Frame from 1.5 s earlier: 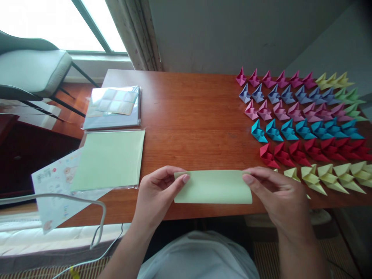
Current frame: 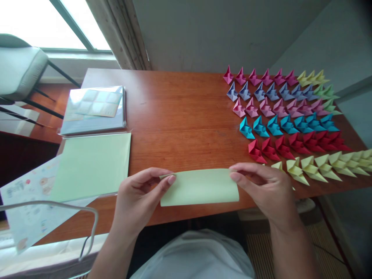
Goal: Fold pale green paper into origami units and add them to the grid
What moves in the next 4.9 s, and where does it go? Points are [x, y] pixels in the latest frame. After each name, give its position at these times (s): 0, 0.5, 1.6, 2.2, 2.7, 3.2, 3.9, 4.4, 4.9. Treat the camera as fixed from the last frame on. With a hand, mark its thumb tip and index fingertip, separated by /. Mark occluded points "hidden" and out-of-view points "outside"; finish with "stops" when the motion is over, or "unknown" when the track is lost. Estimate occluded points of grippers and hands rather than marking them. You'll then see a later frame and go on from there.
pale green folded paper sheet: [201, 187] [195, 172] [192, 161] stops
left hand: [176, 179]/[171, 178] [173, 165]/[169, 166] [172, 151]/[180, 149] [183, 154]/[187, 157] [193, 189]/[192, 165] [197, 228]/[194, 166] [197, 226]/[201, 168] [174, 222]/[176, 174] [207, 219]/[194, 181]
right hand: [230, 174]/[229, 174] [222, 159]/[221, 162] [212, 148]/[208, 150] [200, 154]/[197, 157] [201, 180]/[193, 162] [204, 188]/[192, 167] [218, 188]/[208, 166] [215, 188]/[206, 168] [215, 182]/[205, 169]

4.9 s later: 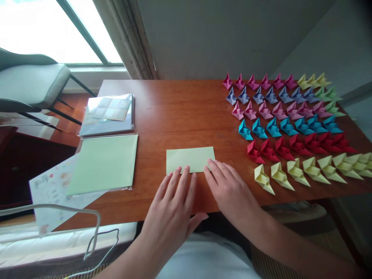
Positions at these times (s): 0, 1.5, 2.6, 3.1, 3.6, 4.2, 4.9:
pale green folded paper sheet: [191, 160] [191, 159] [190, 162] [188, 159] [195, 168] [208, 182] [205, 190]
left hand: [206, 214]/[193, 178] [192, 202]/[186, 174] [181, 202]/[170, 171] [176, 193]/[175, 171] [189, 183]/[192, 181] [194, 192]/[196, 196] [199, 183]/[199, 189]
right hand: [214, 181]/[205, 167] [199, 190]/[189, 172] [215, 174]/[213, 164] [205, 171]/[199, 168] [203, 182]/[203, 186] [209, 173]/[207, 164] [207, 176]/[205, 178]

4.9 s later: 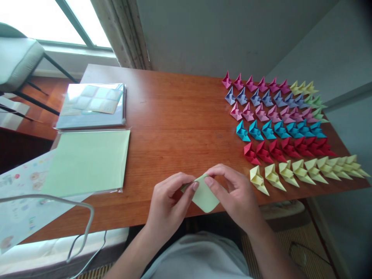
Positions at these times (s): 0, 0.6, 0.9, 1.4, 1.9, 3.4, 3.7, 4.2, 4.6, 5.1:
pale green folded paper sheet: [205, 194] [206, 196] [206, 195] [207, 165] [207, 178] [212, 193] [211, 192] [207, 187] [206, 188] [202, 188]
left hand: [198, 186]/[199, 193] [199, 188]/[198, 196] [197, 187]/[198, 191] [200, 183]/[203, 174] [198, 178]/[201, 184] [207, 183]/[210, 190] [204, 182]/[208, 189] [197, 180]/[201, 186] [195, 179]/[198, 185] [191, 177]/[193, 180]
right hand: [207, 179]/[205, 181] [207, 180]/[207, 185] [208, 179]/[206, 183] [202, 187]/[195, 181] [216, 179]/[221, 165] [211, 179]/[213, 182] [212, 179]/[213, 179] [218, 174]/[217, 177] [217, 172]/[215, 175] [214, 167]/[210, 170]

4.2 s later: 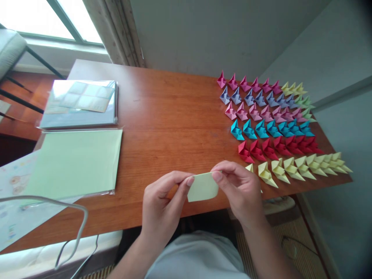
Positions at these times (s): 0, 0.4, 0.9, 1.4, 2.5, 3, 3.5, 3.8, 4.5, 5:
pale green folded paper sheet: [202, 187] [201, 187] [197, 187] [199, 188] [195, 175] [192, 166] [179, 156] [186, 163] [187, 166] [188, 178]
left hand: [192, 180]/[196, 186] [190, 179]/[193, 184] [186, 177]/[188, 180] [186, 177]/[189, 181] [184, 165]/[185, 167] [179, 157]/[181, 158] [158, 147]/[160, 149] [171, 153]/[171, 155] [173, 160]/[177, 161] [173, 163]/[182, 162]
right hand: [213, 173]/[212, 176] [212, 171]/[210, 174] [209, 166]/[205, 169] [211, 164]/[208, 169] [208, 165]/[206, 171] [208, 167]/[207, 174] [218, 162]/[220, 176] [206, 163]/[206, 177] [205, 164]/[206, 175] [206, 168]/[204, 173]

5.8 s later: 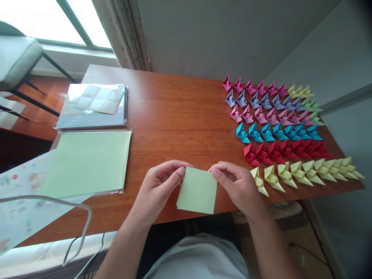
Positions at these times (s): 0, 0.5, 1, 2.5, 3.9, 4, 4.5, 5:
pale green folded paper sheet: [198, 191] [200, 194] [200, 194] [196, 189] [198, 194] [198, 196] [195, 192] [191, 195]
left hand: [188, 169]/[192, 170] [190, 172]/[193, 171] [192, 175]/[193, 175] [187, 170]/[188, 174] [185, 176]/[187, 179] [187, 177]/[187, 178] [186, 174]/[190, 172] [186, 171]/[189, 173]
right hand: [212, 170]/[209, 178] [211, 171]/[208, 178] [208, 173]/[206, 180] [212, 173]/[212, 178] [210, 175]/[210, 180] [209, 175]/[209, 180] [208, 175]/[208, 178] [204, 180]/[202, 183]

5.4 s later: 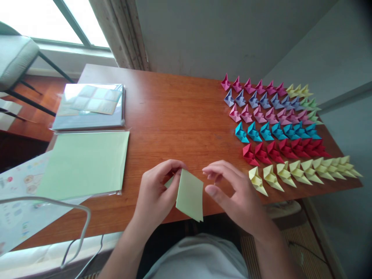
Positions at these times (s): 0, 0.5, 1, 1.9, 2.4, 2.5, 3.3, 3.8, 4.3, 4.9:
pale green folded paper sheet: [189, 195] [196, 177] [195, 173] [194, 176] stops
left hand: [183, 170]/[186, 172] [186, 167]/[190, 165] [181, 174]/[186, 168] [179, 178]/[190, 163] [179, 178]/[190, 163] [179, 179]/[190, 163] [182, 183]/[193, 173] [187, 193]/[195, 177] [188, 202]/[193, 178] [188, 202]/[195, 177]
right hand: [204, 188]/[201, 175] [206, 178]/[201, 172] [208, 166]/[208, 167] [212, 173]/[205, 166] [206, 188]/[196, 184] [206, 189]/[196, 184] [206, 188]/[196, 184] [203, 182]/[195, 180] [195, 163]/[201, 166] [220, 181]/[220, 172]

